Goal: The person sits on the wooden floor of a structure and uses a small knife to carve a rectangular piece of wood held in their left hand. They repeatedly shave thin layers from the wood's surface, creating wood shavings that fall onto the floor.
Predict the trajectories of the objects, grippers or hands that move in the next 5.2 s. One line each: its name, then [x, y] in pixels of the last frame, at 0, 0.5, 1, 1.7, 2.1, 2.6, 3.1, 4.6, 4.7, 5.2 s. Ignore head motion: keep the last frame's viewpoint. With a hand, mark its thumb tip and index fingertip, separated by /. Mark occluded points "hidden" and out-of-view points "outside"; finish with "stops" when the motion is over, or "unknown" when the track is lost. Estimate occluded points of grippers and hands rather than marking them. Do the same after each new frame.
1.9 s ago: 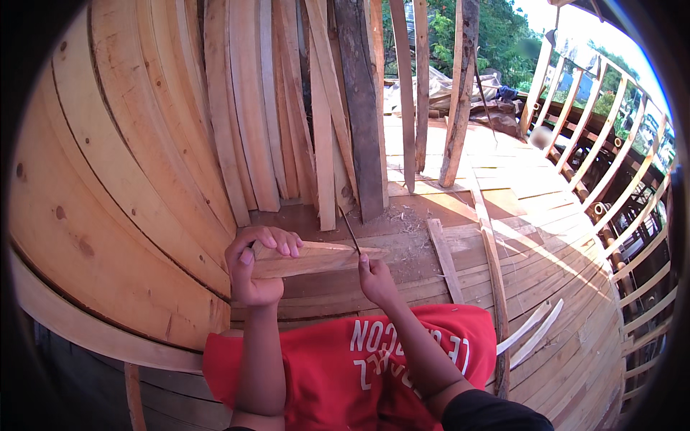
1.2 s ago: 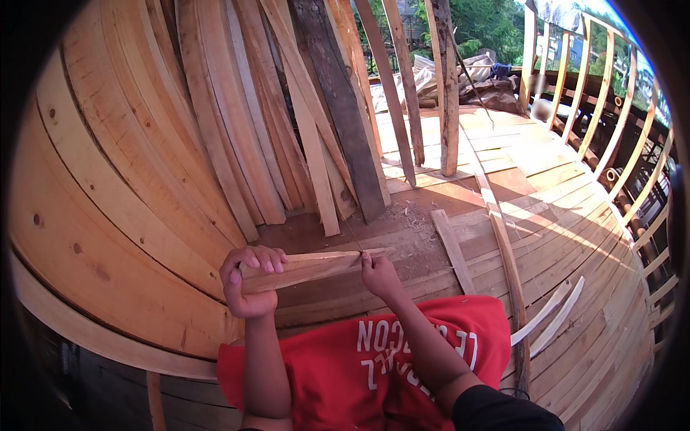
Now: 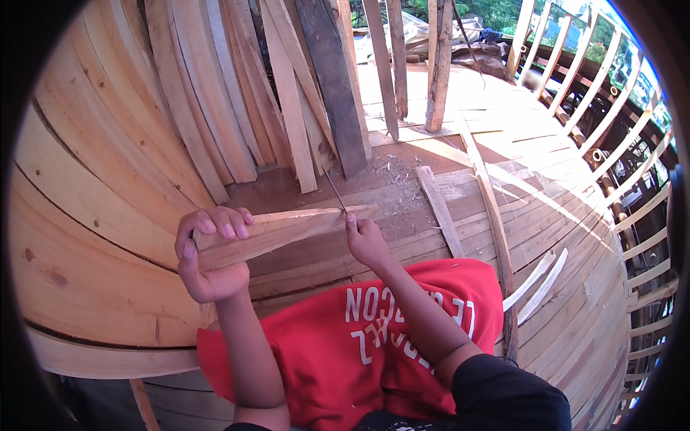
tapered piece of light wood: [278, 231] [279, 226] [299, 221] [308, 225] [281, 229] [270, 228] [276, 229] [294, 233] [282, 237] [271, 230]
small thin-bladed knife: [340, 200] [348, 203] [360, 201] [365, 205] [338, 199] [364, 199] [337, 204] [363, 207] [337, 208] [345, 200]
left hand: [188, 246]/[210, 229] [180, 238]/[199, 222] [178, 235]/[191, 214] [187, 240]/[206, 220] [183, 238]/[199, 216] [182, 231]/[199, 211] [178, 240]/[195, 222] [186, 244]/[204, 227] [183, 246]/[200, 230] [183, 235]/[203, 219]
right hand: [355, 215]/[357, 234] [358, 214]/[361, 231] [360, 209]/[361, 226] [371, 210]/[371, 228] [350, 214]/[354, 229] [369, 211]/[374, 227] [350, 211]/[352, 228] [370, 212]/[372, 227] [347, 215]/[351, 231] [351, 216]/[354, 234]

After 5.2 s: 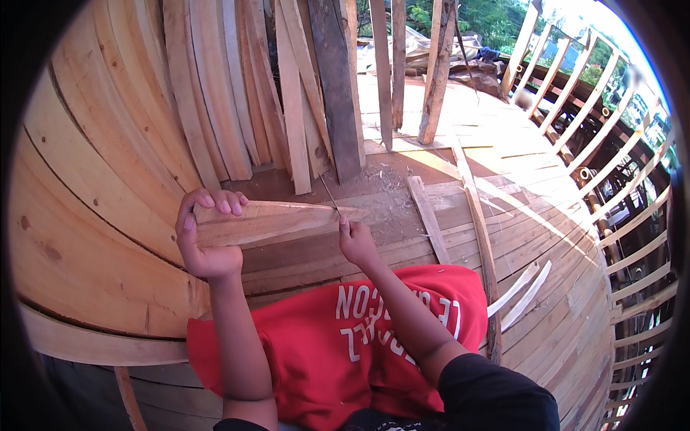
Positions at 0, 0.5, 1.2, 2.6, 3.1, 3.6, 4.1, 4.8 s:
tapered piece of light wood: [272, 221] [297, 222] [304, 225] [273, 231] [304, 235] [304, 225] [328, 226] [323, 228]
small thin-bladed knife: [334, 204] [354, 208] [331, 201] [341, 204] [332, 209] [328, 208] [377, 219] [347, 206]
left hand: [187, 221]/[207, 207] [204, 226]/[222, 211] [202, 234]/[218, 210] [201, 228]/[222, 210] [218, 248]/[240, 228] [193, 233]/[210, 214] [213, 238]/[232, 218] [216, 236]/[232, 211]
right hand: [340, 219]/[342, 237] [356, 214]/[359, 230] [336, 214]/[337, 229] [349, 216]/[355, 236] [353, 217]/[348, 236] [348, 216]/[342, 234] [375, 216]/[367, 233] [360, 211]/[352, 230]

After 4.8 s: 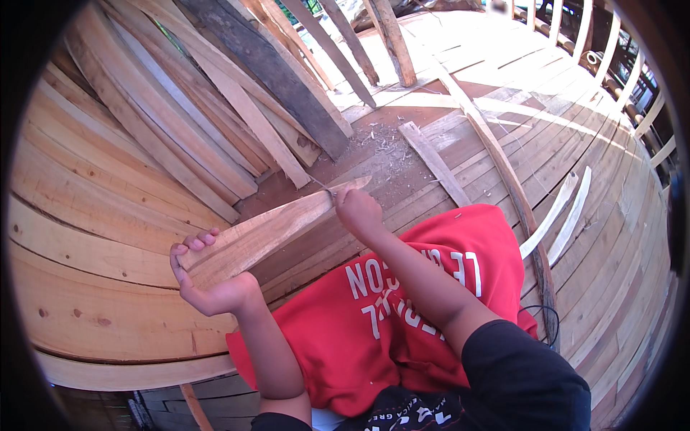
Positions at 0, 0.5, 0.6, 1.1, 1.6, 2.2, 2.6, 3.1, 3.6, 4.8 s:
tapered piece of light wood: [267, 233] [269, 234] [264, 237] [268, 237] [269, 231] [236, 246] [224, 253] [234, 250] [264, 234] [232, 248]
small thin-bladed knife: [327, 190] [335, 188] [306, 199] [310, 195] [358, 188] [314, 200] [316, 200] [313, 199] [338, 191] [330, 193]
left hand: [181, 275]/[185, 252] [182, 278]/[185, 254] [183, 281]/[187, 258] [186, 284]/[191, 258] [184, 272]/[192, 250] [184, 271]/[194, 252] [181, 271]/[194, 253] [184, 272]/[198, 255] [189, 273]/[201, 255] [182, 269]/[193, 249]
right hand: [338, 190]/[343, 209] [348, 189]/[352, 206] [334, 195]/[340, 213] [340, 194]/[346, 209] [358, 188]/[362, 203] [334, 198]/[347, 211] [333, 198]/[347, 210] [334, 194]/[346, 207] [349, 190]/[355, 203] [342, 192]/[351, 205]

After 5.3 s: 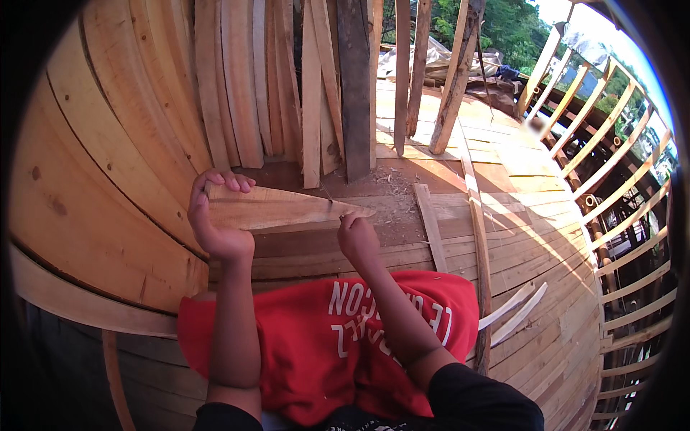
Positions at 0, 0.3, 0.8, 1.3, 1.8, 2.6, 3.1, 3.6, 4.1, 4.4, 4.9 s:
tapered piece of light wood: [280, 208] [289, 215] [304, 223] [297, 218] [307, 215] [319, 214] [317, 214] [313, 216] [320, 216] [317, 218] [311, 210]
small thin-bladed knife: [333, 205] [332, 205] [362, 211] [342, 207] [352, 207] [350, 200] [355, 204] [337, 205] [337, 203] [335, 200] [335, 207]
left hand: [203, 199]/[225, 182] [217, 204]/[238, 187] [241, 215]/[267, 199] [233, 217]/[256, 199] [222, 212]/[243, 194] [216, 213]/[235, 194] [207, 207]/[226, 189] [213, 215]/[231, 198] [224, 205]/[246, 193] [225, 211]/[242, 197] [209, 199]/[225, 184]
right hand: [352, 211]/[349, 228] [353, 210]/[349, 228] [371, 215]/[369, 228] [358, 214]/[356, 229] [366, 214]/[361, 230] [363, 211]/[354, 228] [367, 212]/[358, 228] [358, 211]/[351, 228] [364, 212]/[356, 229] [360, 212]/[351, 227] [351, 214]/[343, 232]

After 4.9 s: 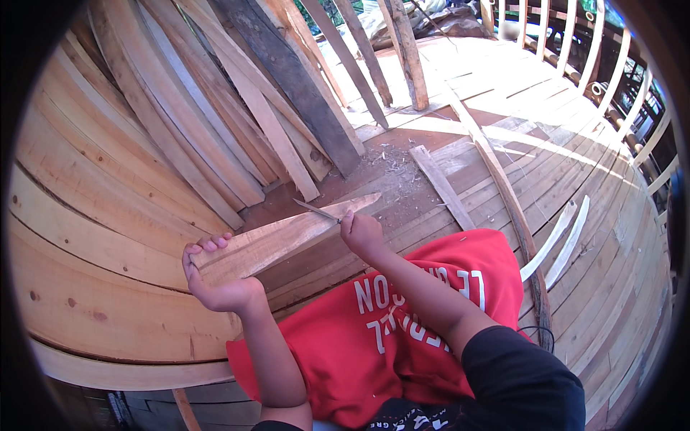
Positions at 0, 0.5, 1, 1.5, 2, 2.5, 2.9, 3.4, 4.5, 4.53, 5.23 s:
tapered piece of light wood: [278, 239] [266, 243] [270, 243] [272, 243] [257, 255] [248, 253] [254, 254] [276, 249] [289, 245] [287, 245] [260, 260]
small thin-bladed knife: [326, 214] [335, 209] [322, 207] [344, 202] [355, 208] [326, 206] [319, 209] [337, 205] [347, 203] [354, 205] [358, 204]
left hand: [190, 270]/[196, 253] [188, 267]/[194, 251] [187, 270]/[195, 254] [197, 271]/[203, 251] [205, 272]/[216, 249] [197, 269]/[209, 249] [204, 272]/[218, 253] [206, 273]/[218, 255] [210, 275]/[221, 257] [209, 274]/[221, 257] [220, 266]/[236, 248]
right hand: [342, 215]/[346, 232] [357, 204]/[361, 221] [347, 206]/[351, 225] [360, 203]/[365, 219] [368, 201]/[374, 217] [349, 209]/[356, 224] [339, 210]/[347, 228] [356, 208]/[361, 223] [360, 207]/[363, 218] [365, 205]/[367, 217] [372, 207]/[381, 216]

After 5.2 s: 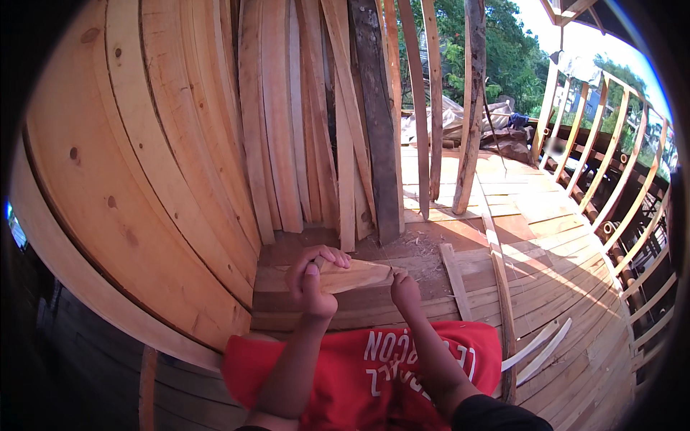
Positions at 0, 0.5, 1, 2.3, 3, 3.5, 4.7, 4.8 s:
tapered piece of light wood: [354, 276] [351, 273] [345, 266] [329, 273] [309, 275] [281, 297] [293, 272] [304, 266]
small thin-bladed knife: [392, 270] [407, 278] [368, 258] [348, 273] [353, 272] [350, 268] [344, 273] [354, 270]
left hand: [316, 266]/[333, 258] [316, 261]/[335, 254] [303, 262]/[318, 253] [233, 254]/[262, 226] [243, 264]/[276, 235] [228, 283]/[257, 266] [230, 268]/[259, 246] [231, 264]/[259, 241]
right hand: [404, 277]/[405, 288] [409, 280]/[409, 291] [382, 269]/[376, 284] [359, 283]/[358, 294] [365, 284]/[366, 302] [358, 279]/[365, 289] [356, 285]/[359, 300] [361, 282]/[363, 296]

